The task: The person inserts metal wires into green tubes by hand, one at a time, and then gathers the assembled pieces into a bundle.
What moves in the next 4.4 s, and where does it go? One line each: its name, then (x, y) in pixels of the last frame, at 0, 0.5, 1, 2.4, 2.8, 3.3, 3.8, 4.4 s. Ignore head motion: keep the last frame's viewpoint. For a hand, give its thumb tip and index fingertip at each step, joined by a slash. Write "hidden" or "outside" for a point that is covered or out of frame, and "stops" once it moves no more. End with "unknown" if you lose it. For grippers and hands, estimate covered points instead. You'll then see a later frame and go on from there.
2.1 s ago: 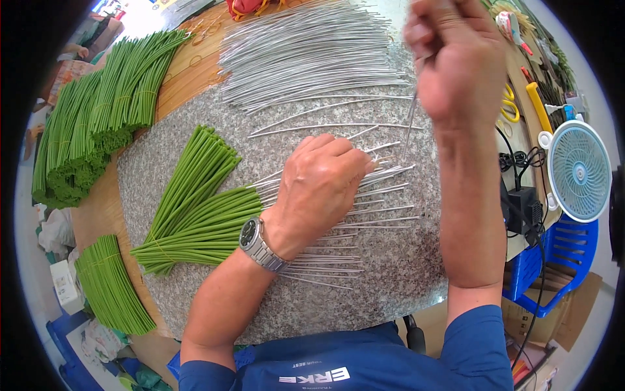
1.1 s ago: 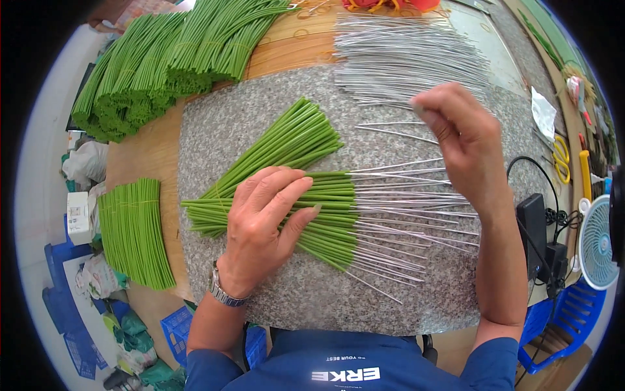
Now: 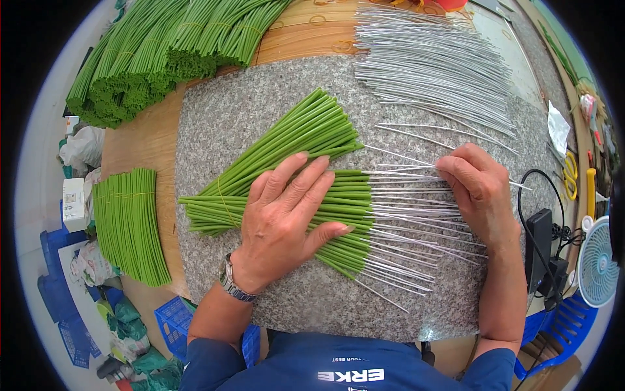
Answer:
few thin metal wires: (443, 167) (437, 179) (436, 178) (436, 163) (435, 163) (434, 164) (433, 172) (427, 161)
right hand: (445, 171)/(443, 167) (433, 186)/(423, 180) (429, 184)/(426, 179) (421, 164)/(424, 162) (419, 165)/(423, 162) (423, 167)/(421, 162) (421, 177)/(415, 170) (430, 183)/(430, 160)

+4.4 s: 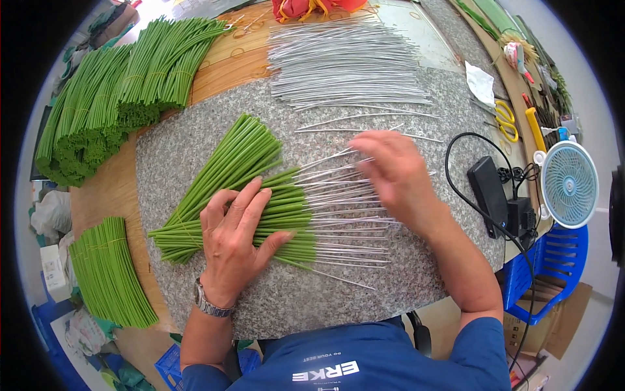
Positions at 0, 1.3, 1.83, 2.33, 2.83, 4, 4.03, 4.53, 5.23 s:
thin metal wire: (369, 131) (359, 125) (359, 142) (357, 148) (348, 158) hidden hidden hidden hidden
pair of thin metal wires: (367, 114) (367, 114) (367, 114) (367, 114) (367, 114) (348, 135) (347, 136) (350, 140) (344, 150)
left hand: (289, 234)/(265, 192) (303, 242)/(274, 191) (303, 243)/(274, 189) unknown
right hand: (358, 167)/(352, 146) (355, 129)/(356, 123) (358, 148)/(356, 142) (355, 156)/(347, 149) (329, 169)/(330, 165) (354, 146)/(346, 141) (353, 146)/(345, 141) (356, 155)/(347, 147) (343, 173)/(331, 164)

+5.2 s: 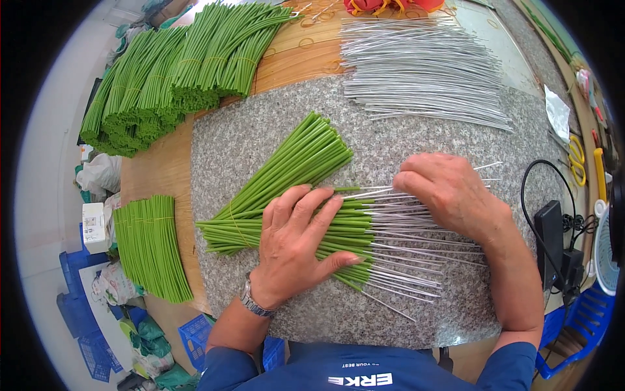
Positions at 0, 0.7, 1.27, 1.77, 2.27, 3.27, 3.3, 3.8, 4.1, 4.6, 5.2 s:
banded bundle of green tubes: (279, 207) (281, 207) (279, 207) (281, 207) (282, 208) (283, 212) (283, 212) (280, 213) (277, 210) (275, 210) (285, 223)
pair of thin metal wires: (422, 183) (430, 167) (429, 170) (424, 178) hidden hidden hidden hidden hidden hidden hidden
left hand: (358, 258)/(335, 200) (357, 260)/(337, 199) (358, 260)/(337, 198) (360, 260)/(340, 199) (340, 287)/(339, 198) (349, 275)/(330, 194) (349, 275)/(330, 194) (347, 271)/(327, 192) (354, 274)/(334, 194) (342, 274)/(328, 198) (304, 212)/(295, 158)
right hand: (411, 194)/(401, 182) (422, 172)/(413, 163) (423, 176)/(415, 168) (395, 189)/(387, 182) (469, 197)/(480, 147) (501, 234)/(487, 169) (502, 242)/(493, 177) (474, 225)/(469, 167) (394, 231)/(417, 159) (368, 265)/(352, 202) (371, 267)/(351, 232)

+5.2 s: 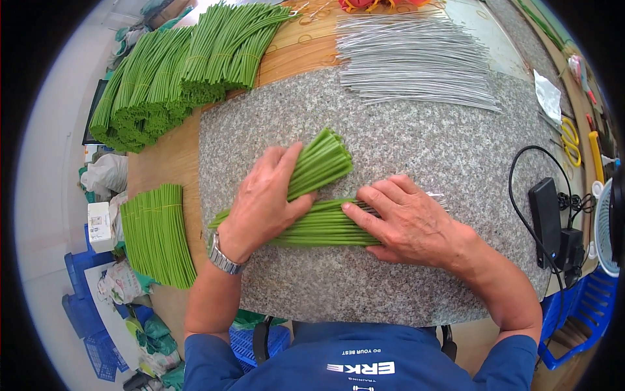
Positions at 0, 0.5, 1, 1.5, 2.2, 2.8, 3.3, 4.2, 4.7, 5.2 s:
few thin metal wires: hidden hidden hidden (426, 97) (420, 101) (413, 112) (431, 163) (428, 163) (428, 164) (431, 168)
left hand: (306, 193)/(296, 143) (315, 189)/(301, 140) (279, 167)/(286, 139) (311, 183)/(297, 156) (319, 205)/(317, 186) (319, 198)/(319, 189) (321, 201)/(320, 192) stops
right hand: (371, 245)/(350, 209) (387, 268)/(356, 227) (390, 268)/(368, 227) (418, 110)/(415, 91) (420, 103)/(414, 100) (407, 115)/(407, 111) (421, 167)/(426, 165) (421, 169)/(423, 165) (418, 170)/(424, 166) (417, 174)/(422, 170)

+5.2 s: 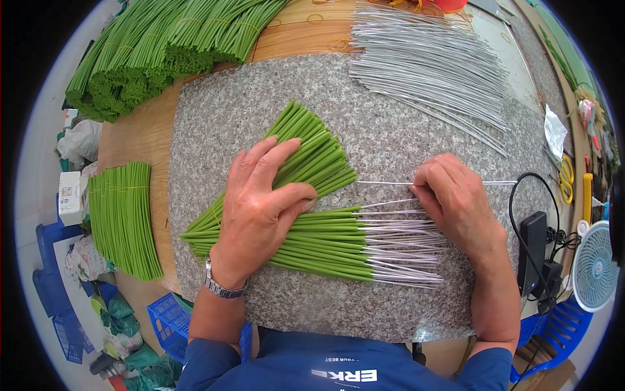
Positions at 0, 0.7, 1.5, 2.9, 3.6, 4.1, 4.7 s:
few thin metal wires: (432, 184) (431, 180) (433, 183) (434, 184) (434, 186) (430, 190) (401, 192)
right hand: (415, 187)/(423, 184) (415, 187)/(422, 184) (415, 192)/(423, 187) (424, 191)/(417, 182) (423, 195)/(418, 185) (410, 202)/(404, 191) (391, 163)/(389, 153)

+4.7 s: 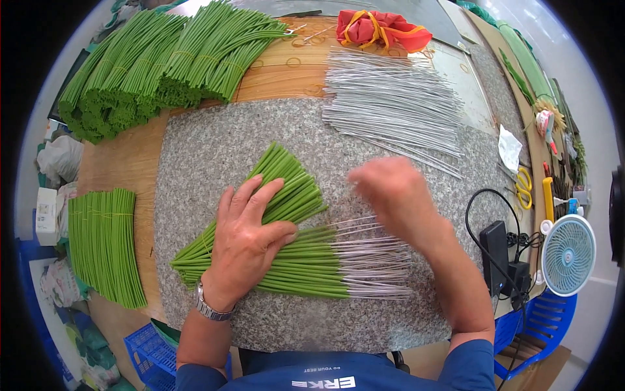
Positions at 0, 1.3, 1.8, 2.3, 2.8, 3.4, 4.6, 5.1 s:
pair of thin metal wires: hidden (395, 197) (396, 201) (395, 201) (395, 205) (391, 212) (389, 200) (389, 202)
right hand: (358, 195)/(355, 186) (395, 204)/(387, 195) (396, 209)/(387, 200) (396, 209)/(388, 200) (395, 210)/(389, 205) (388, 218)/(380, 212) (387, 206)/(376, 197) (386, 210)/(373, 205)

